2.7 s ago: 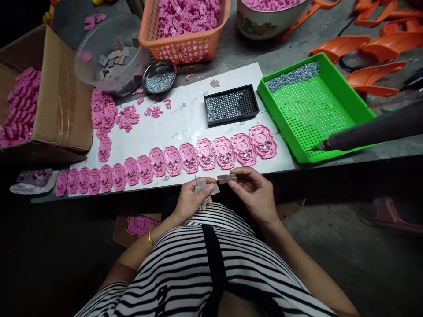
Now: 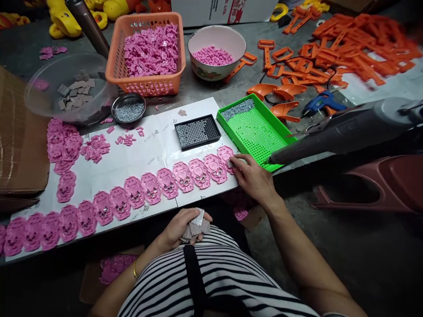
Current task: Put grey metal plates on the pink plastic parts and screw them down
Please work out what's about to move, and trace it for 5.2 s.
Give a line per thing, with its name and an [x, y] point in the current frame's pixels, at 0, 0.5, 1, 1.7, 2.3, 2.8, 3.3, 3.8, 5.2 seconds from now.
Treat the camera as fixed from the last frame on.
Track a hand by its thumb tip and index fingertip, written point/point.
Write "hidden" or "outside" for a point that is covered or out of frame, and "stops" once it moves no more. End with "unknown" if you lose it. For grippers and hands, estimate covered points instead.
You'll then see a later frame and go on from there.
bunch of grey metal plates: [196, 227] [195, 216] [196, 217] [193, 214] [195, 217] [193, 220] [191, 214] [187, 219] [184, 220]
grey metal plate: hidden hidden [203, 204] [201, 198] [204, 194] [218, 175] stops
grey metal plate: hidden hidden hidden hidden hidden hidden hidden [194, 207] [202, 180]
left hand: [201, 207]/[210, 219] [197, 194]/[212, 204] [195, 196]/[208, 209] [197, 198]/[200, 207] [199, 200]/[204, 208] [194, 205]/[206, 207] [192, 205]/[192, 190] [186, 204]/[197, 195] [183, 200]/[194, 203]
right hand: [235, 166]/[230, 157] [202, 207]/[197, 197] [206, 199]/[204, 198] [200, 205]/[201, 199] [209, 196]/[204, 189] [221, 177]/[217, 170] [197, 214]/[190, 201] [197, 213]/[190, 200] [189, 216]/[188, 206]

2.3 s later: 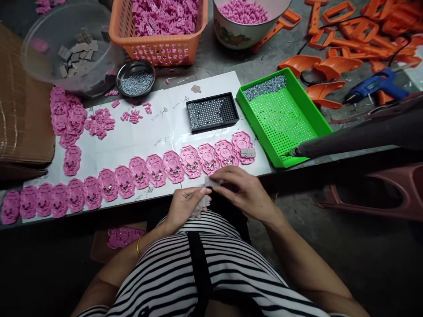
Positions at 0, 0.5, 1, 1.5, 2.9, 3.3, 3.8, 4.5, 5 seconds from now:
bunch of grey metal plates: [200, 203] [197, 206] [196, 201] [191, 205] [189, 206] [190, 207] [191, 210] [189, 202] [188, 205]
grey metal plate: [211, 181] [228, 162] [232, 163] stops
grey metal plate: hidden hidden hidden [201, 193] [213, 167] stops
left hand: [206, 187]/[210, 195] [200, 191]/[212, 195] [198, 192]/[199, 176] [192, 190]/[203, 182] [189, 186]/[199, 189] [191, 188]/[200, 199] [202, 202]/[204, 206] [192, 195]/[194, 206] [191, 197]/[193, 209]
right hand: [217, 183]/[213, 176] [233, 165]/[229, 157] [203, 201]/[197, 187] [202, 200]/[196, 186] [194, 202]/[194, 192] [193, 199]/[193, 191] [204, 196]/[199, 201] [192, 190]/[185, 181] [192, 197]/[186, 186]

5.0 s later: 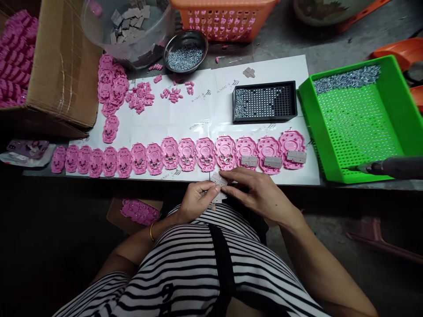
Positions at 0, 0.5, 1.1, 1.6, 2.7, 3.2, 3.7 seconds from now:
bunch of grey metal plates: [217, 194] [217, 196] [208, 191] [207, 189] [193, 185] [186, 190] [183, 197]
grey metal plate: [219, 179] [229, 166] [227, 157] stops
grey metal plate: hidden hidden hidden [212, 181] [208, 160] stops
grey metal plate: hidden hidden hidden hidden hidden [201, 178] [196, 166]
left hand: [224, 187]/[220, 199] [221, 190]/[226, 186] [216, 182]/[216, 178] [212, 186]/[215, 176] [193, 178]/[198, 167] [193, 183]/[196, 178] [183, 181]/[192, 181]
right hand: [224, 187]/[218, 175] [231, 174]/[231, 161] [227, 172]/[224, 160] [220, 177]/[215, 174] [205, 169]/[204, 164] [198, 179]/[190, 173] [188, 170]/[185, 167]

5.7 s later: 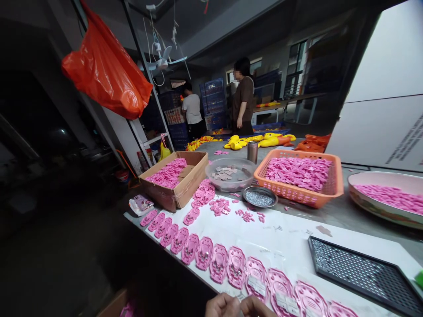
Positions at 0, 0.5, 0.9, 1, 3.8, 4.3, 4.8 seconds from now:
grey metal plate: hidden hidden hidden [241, 291] [241, 301] [255, 290] [248, 270]

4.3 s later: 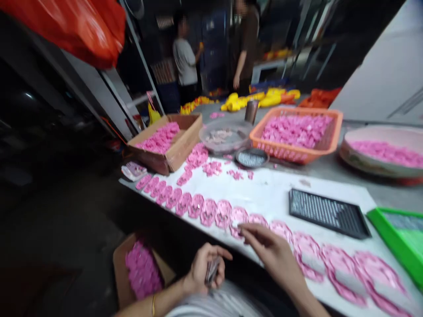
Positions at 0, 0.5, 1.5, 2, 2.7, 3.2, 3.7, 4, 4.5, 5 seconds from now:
bunch of grey metal plates: [212, 270] [220, 281] [209, 252] [205, 246] [199, 243] [191, 244] [191, 243] [193, 248] [195, 246] [191, 246]
grey metal plate: [237, 229] [233, 216] [229, 217] stops
grey metal plate: hidden hidden hidden [213, 236] [210, 228] [209, 217] stops
left hand: [215, 246]/[229, 258] [232, 269]/[235, 265] [214, 242]/[218, 237] [212, 235]/[212, 233] [203, 226]/[208, 230] [191, 225]/[203, 231] [187, 220]/[195, 216] [189, 221]/[198, 217] [189, 221]/[205, 228] [197, 230]/[198, 241]
right hand: [242, 232]/[239, 231] [233, 215]/[229, 212] [236, 216]/[233, 213] [215, 240]/[213, 234] [213, 222]/[213, 226] [215, 215]/[213, 214] [199, 239]/[196, 234] [194, 239]/[198, 247] [196, 228]/[201, 238] [197, 224]/[201, 228]

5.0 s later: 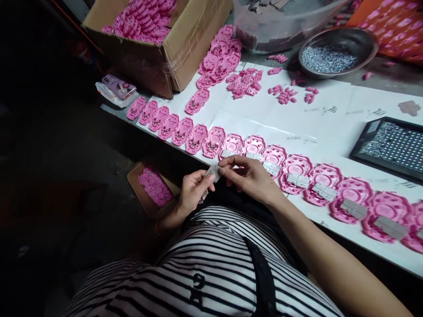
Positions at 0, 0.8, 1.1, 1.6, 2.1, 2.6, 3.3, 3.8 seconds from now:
bunch of grey metal plates: [206, 189] [198, 177] [196, 176] [192, 182] [186, 180] [183, 178] [187, 183] [185, 178]
grey metal plate: [213, 172] [210, 144] [209, 145] hidden hidden hidden [207, 149] [207, 149]
grey metal plate: hidden [202, 165] [199, 163] [197, 157] [194, 138] [190, 144] stops
left hand: [214, 175]/[212, 183] [202, 166]/[207, 172] [199, 165]/[205, 173] [197, 163]/[202, 169] [188, 159]/[194, 160] [184, 159]/[190, 161] [176, 159]/[185, 152] [177, 159]/[194, 167]
right hand: [217, 171]/[219, 171] [212, 145]/[213, 145] [211, 145]/[210, 143] [204, 153]/[204, 153] [201, 140]/[198, 140] [195, 150]/[194, 148] [185, 178]/[183, 177] [190, 162]/[191, 162]

